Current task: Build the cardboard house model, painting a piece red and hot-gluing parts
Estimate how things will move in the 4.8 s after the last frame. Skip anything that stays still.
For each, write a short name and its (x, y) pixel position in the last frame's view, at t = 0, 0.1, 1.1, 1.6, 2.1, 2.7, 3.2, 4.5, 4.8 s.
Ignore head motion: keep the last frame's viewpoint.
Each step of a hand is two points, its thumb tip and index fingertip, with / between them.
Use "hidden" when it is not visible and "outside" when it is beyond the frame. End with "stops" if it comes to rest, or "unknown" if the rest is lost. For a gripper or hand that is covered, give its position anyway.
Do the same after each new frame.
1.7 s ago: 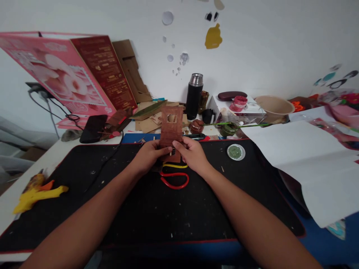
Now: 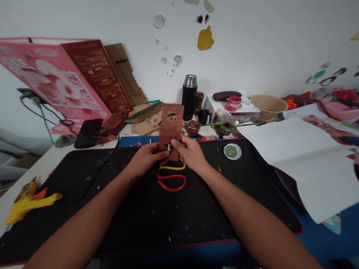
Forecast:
red-brown cardboard wall with windows: (171, 132) (171, 131) (173, 132) (167, 133) (159, 129) (165, 134) (162, 130) (166, 136) (165, 136)
left hand: (172, 153)/(168, 154) (172, 153)/(168, 154) (173, 156)/(168, 154) (158, 139)/(161, 140) (155, 135)/(153, 140) (165, 147)/(164, 147) (162, 143)/(162, 143) (168, 149)/(168, 148) (169, 155)/(168, 151)
right hand: (171, 139)/(172, 145) (171, 139)/(171, 143) (172, 136)/(176, 147) (171, 139)/(177, 149) (169, 141)/(173, 149) (164, 147)/(166, 150) (168, 143)/(172, 150) (169, 142)/(176, 153) (170, 143)/(177, 153)

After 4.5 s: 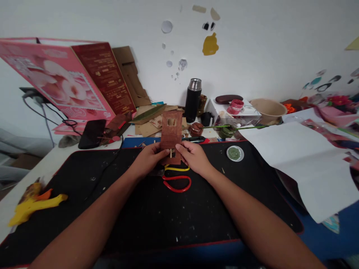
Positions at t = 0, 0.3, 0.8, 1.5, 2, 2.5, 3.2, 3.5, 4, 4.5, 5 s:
red-brown cardboard wall with windows: (171, 137) (171, 138) (170, 137) (165, 135) (165, 135) (165, 136) (165, 136) (167, 135) (165, 133) (165, 137) (163, 135)
left hand: (175, 151)/(173, 150) (175, 157)/(173, 153) (175, 159)/(167, 159) (172, 155)/(167, 157) (172, 156)/(167, 157) (168, 147)/(170, 146) (170, 149)/(170, 146) (172, 156)/(168, 154) (171, 154)/(166, 154) (163, 143)/(163, 146) (162, 143)/(161, 145)
right hand: (175, 144)/(180, 155) (175, 144)/(181, 154) (174, 145)/(178, 155) (172, 150)/(178, 159) (172, 151)/(178, 159) (172, 150)/(178, 159) (172, 151)/(176, 160) (173, 149)/(178, 157) (174, 145)/(179, 155) (173, 146)/(179, 156) (172, 147)/(178, 155)

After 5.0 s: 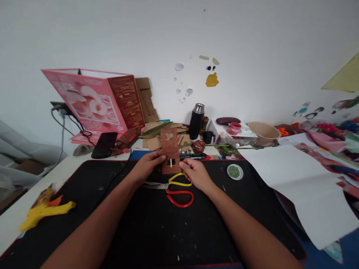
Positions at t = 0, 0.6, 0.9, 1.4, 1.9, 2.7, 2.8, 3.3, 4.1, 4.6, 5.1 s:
red-brown cardboard wall with windows: (170, 150) (172, 153) (172, 153) (127, 131) (134, 134) (121, 129) (128, 131) (157, 157) (155, 174) stops
left hand: (169, 157)/(167, 159) (170, 160)/(170, 161) (171, 160)/(169, 162) (129, 138)/(126, 142) (134, 141)/(133, 142) (120, 135)/(120, 136) (127, 138)/(126, 139) (154, 162)/(151, 160) (150, 174)/(151, 169) (149, 173)/(148, 167) (150, 174)/(148, 170)
right hand: (178, 162)/(182, 170) (178, 162)/(184, 171) (178, 162)/(183, 171) (185, 154)/(184, 163) (187, 154)/(188, 169) (185, 155)/(185, 169) (185, 155)/(185, 169) (181, 158)/(183, 171) (179, 163)/(180, 173) (178, 164)/(179, 174) (177, 166)/(180, 176)

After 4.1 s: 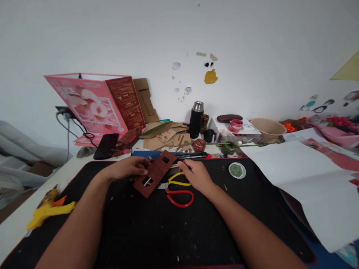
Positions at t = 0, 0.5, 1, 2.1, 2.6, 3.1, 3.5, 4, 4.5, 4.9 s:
long green cardboard strip: (156, 130) (156, 130) (156, 130) (156, 130) (156, 130) (157, 129) (158, 129) (152, 129) (129, 148) (134, 165)
left hand: (150, 174)/(151, 169) (149, 173)/(148, 167) (150, 174)/(148, 169) (153, 168)/(144, 174) (140, 138)/(134, 132) unknown
right hand: (178, 162)/(180, 173) (178, 163)/(179, 173) (176, 166)/(180, 175) (175, 168)/(180, 176) (174, 169)/(177, 175) (172, 171)/(176, 175) stops

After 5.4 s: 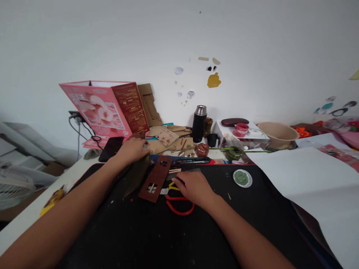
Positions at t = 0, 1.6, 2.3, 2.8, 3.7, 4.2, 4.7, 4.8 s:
tan cardboard piece with black print: hidden (151, 142) (176, 162) (178, 164) (184, 159) (183, 160) (177, 162) (175, 160)
pale cardboard scrap: (165, 136) (165, 136) (165, 136) (164, 153) (162, 132) stops
left hand: (150, 151)/(146, 144) (140, 139)/(137, 139) (170, 187)/(174, 186) (166, 151)/(166, 145) (162, 127)/(159, 126) (179, 159)/(181, 152) (176, 166)/(179, 158) (176, 169)/(179, 163)
right hand: (174, 179)/(178, 182) (173, 180)/(178, 183) (181, 160)/(182, 170) (187, 156)/(189, 167) (193, 151)/(195, 163) (191, 152)/(192, 164) (191, 153)/(190, 166) (188, 156)/(186, 163)

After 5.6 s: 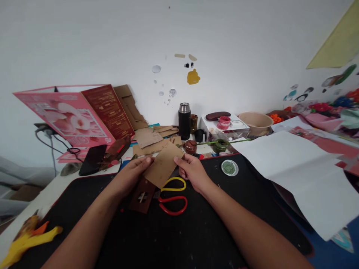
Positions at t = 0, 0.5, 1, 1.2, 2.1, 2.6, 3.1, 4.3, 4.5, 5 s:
red-brown cardboard wall with windows: (145, 190) (145, 190) (146, 187) (146, 187) (145, 170) (151, 171) (150, 182) stops
tan cardboard piece with black print: (164, 164) (170, 159) (175, 156) (177, 154) (175, 156) (172, 159) (171, 158) (167, 158) stops
left hand: (154, 159)/(158, 163) (159, 165)/(160, 167) (153, 177)/(148, 165) (156, 180)/(149, 167) (154, 169)/(150, 148) (158, 171)/(154, 154) (152, 159)/(155, 158) (151, 159)/(151, 165) (150, 157)/(151, 164) (150, 161)/(152, 164)
right hand: (173, 156)/(178, 163) (174, 156)/(179, 164) (179, 152)/(185, 161) (181, 150)/(186, 159) (178, 152)/(183, 160) (175, 155)/(180, 163) (175, 155)/(180, 163) (180, 151)/(187, 162) stops

